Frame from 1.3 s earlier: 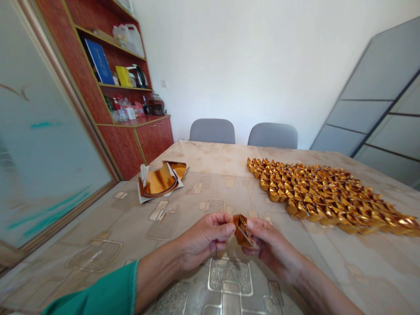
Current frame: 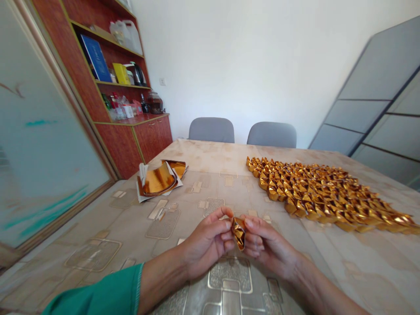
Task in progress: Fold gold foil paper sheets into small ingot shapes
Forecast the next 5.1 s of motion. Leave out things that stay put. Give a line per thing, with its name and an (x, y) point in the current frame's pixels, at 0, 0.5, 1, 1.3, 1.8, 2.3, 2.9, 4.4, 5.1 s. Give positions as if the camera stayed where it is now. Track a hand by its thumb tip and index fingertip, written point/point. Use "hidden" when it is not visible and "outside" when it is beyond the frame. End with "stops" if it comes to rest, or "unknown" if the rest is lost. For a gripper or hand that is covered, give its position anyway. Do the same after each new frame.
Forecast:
folded gold foil ingot: (239, 233) (234, 233) (234, 229) (232, 233) (233, 233) (233, 228) (232, 228) (244, 232) (235, 219)
left hand: (236, 226)/(231, 218) (234, 226)/(232, 222) (231, 223)/(230, 218) (237, 227)/(229, 220) (237, 230)/(229, 220) (234, 230)/(228, 219) (233, 226)/(227, 219) (237, 228)/(239, 216) (233, 218)/(235, 209)
right hand: (248, 223)/(252, 233) (243, 228)/(245, 239) (241, 224)/(241, 232) (240, 226)/(239, 235) (239, 226)/(240, 235) (241, 219)/(239, 232) (240, 220)/(236, 230) (250, 219)/(241, 235) (247, 218)/(250, 233)

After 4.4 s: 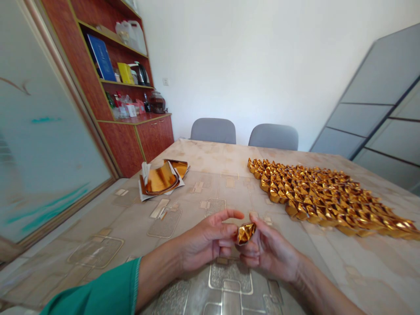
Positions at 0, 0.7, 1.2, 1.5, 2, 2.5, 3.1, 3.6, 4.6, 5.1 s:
folded gold foil ingot: (245, 233) (236, 219) (234, 228) (236, 231) (235, 236) (238, 236) (236, 222) (235, 217) (282, 212) (282, 207)
left hand: (239, 229)/(241, 217) (234, 219)/(237, 210) (236, 223)/(233, 217) (240, 226)/(238, 222) (238, 233)/(239, 230) (240, 229)/(240, 229) (234, 220)/(236, 219) (233, 216)/(231, 212) (230, 221)/(232, 216) (227, 219)/(231, 215)
right hand: (251, 220)/(243, 236) (249, 219)/(251, 234) (243, 233)/(243, 235) (245, 222)/(242, 232) (234, 236)/(232, 236) (234, 233)/(233, 236) (242, 225)/(244, 231) (239, 233)/(238, 221) (286, 213)/(285, 214) (283, 207)/(285, 209)

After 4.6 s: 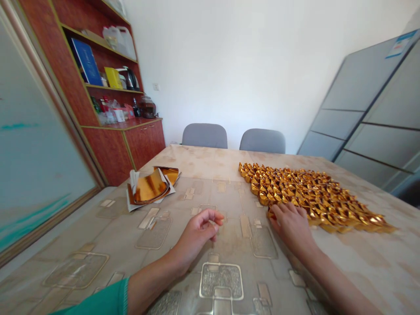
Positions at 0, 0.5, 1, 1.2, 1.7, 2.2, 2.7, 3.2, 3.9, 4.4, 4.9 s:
gold foil paper sheet: (149, 187) (149, 187) (148, 180) (148, 182) (150, 181) (154, 175) (223, 223) (209, 213) (224, 242) (223, 235) (223, 233)
left hand: (220, 227)/(223, 221) (217, 225)/(221, 221) (163, 191)/(163, 185) (160, 195)/(159, 197) (159, 189)/(159, 195) (161, 177)/(161, 174) (234, 252)/(233, 251) (208, 211)/(197, 188) (213, 264)/(212, 263) (212, 241)/(221, 229) (225, 299)/(233, 246)
right hand: (274, 215)/(273, 216) (272, 210)/(274, 211) (243, 200)/(242, 205) (235, 213)/(229, 209) (243, 203)/(232, 207) (241, 205)/(235, 208) (233, 217)/(231, 215) (233, 233)/(217, 230) (248, 264)/(237, 257) (238, 233)/(237, 237) (238, 229)/(241, 236)

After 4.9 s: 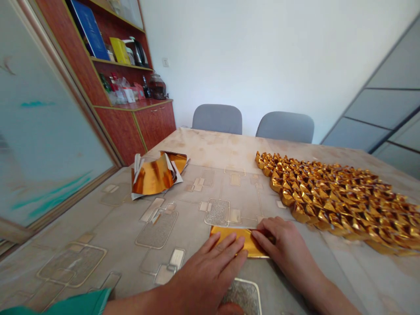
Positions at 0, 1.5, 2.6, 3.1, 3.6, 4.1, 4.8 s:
left hand: outside/(248, 255) outside/(241, 261) (227, 254)/(221, 259) (217, 250)/(219, 254) (217, 251)/(215, 249) unknown
right hand: (254, 232)/(258, 241) (259, 278)/(250, 264) (268, 261)/(262, 264) (242, 257)/(237, 245) (226, 259)/(227, 259) (226, 252)/(224, 257) (238, 252)/(234, 259)

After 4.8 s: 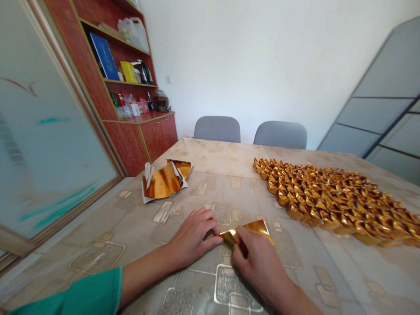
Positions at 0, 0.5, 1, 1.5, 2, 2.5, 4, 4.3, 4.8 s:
gold foil paper sheet: (245, 233) (247, 234) (247, 234) (246, 233) (247, 233) (242, 241) (227, 245) (226, 254) (226, 252)
left hand: (221, 238)/(217, 238) (221, 237)/(214, 236) (221, 235)/(215, 236) (219, 233)/(215, 234) (227, 258)/(231, 254) (226, 267)/(240, 258) (226, 236)/(230, 239) (227, 239)/(230, 240) (226, 240)/(229, 244)
right hand: (240, 246)/(237, 252) (238, 241)/(236, 246) (238, 240)/(233, 244) (237, 239)/(233, 241) (238, 241)/(235, 242) (258, 226)/(248, 224) (226, 268)/(220, 273) (239, 240)/(230, 241) (240, 235)/(234, 228)

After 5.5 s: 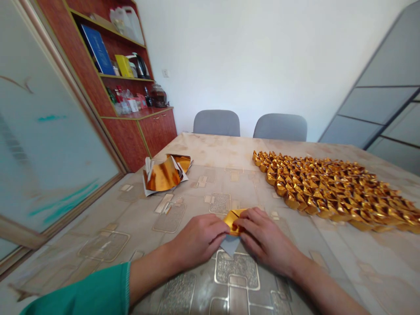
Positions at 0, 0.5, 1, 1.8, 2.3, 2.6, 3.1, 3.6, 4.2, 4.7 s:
gold foil paper sheet: (232, 227) (227, 230) (227, 227) (227, 229) (229, 224) (228, 227) (234, 226) (232, 225) (233, 218) (241, 224)
left hand: (228, 234)/(229, 238) (227, 253)/(223, 244) (216, 239)/(214, 243) (212, 238)/(212, 239) (225, 238)/(229, 238) (222, 244)/(229, 243) (232, 234)/(224, 235) (228, 227)/(231, 212) (227, 214)/(218, 202) (226, 222)/(229, 229)
right hand: (242, 233)/(234, 227) (234, 243)/(235, 244) (234, 233)/(237, 241) (232, 234)/(234, 237) (231, 234)/(234, 232) (235, 232)/(237, 236) (241, 223)/(236, 229) (247, 218)/(246, 220) (244, 221)/(248, 219) (260, 227)/(257, 232)

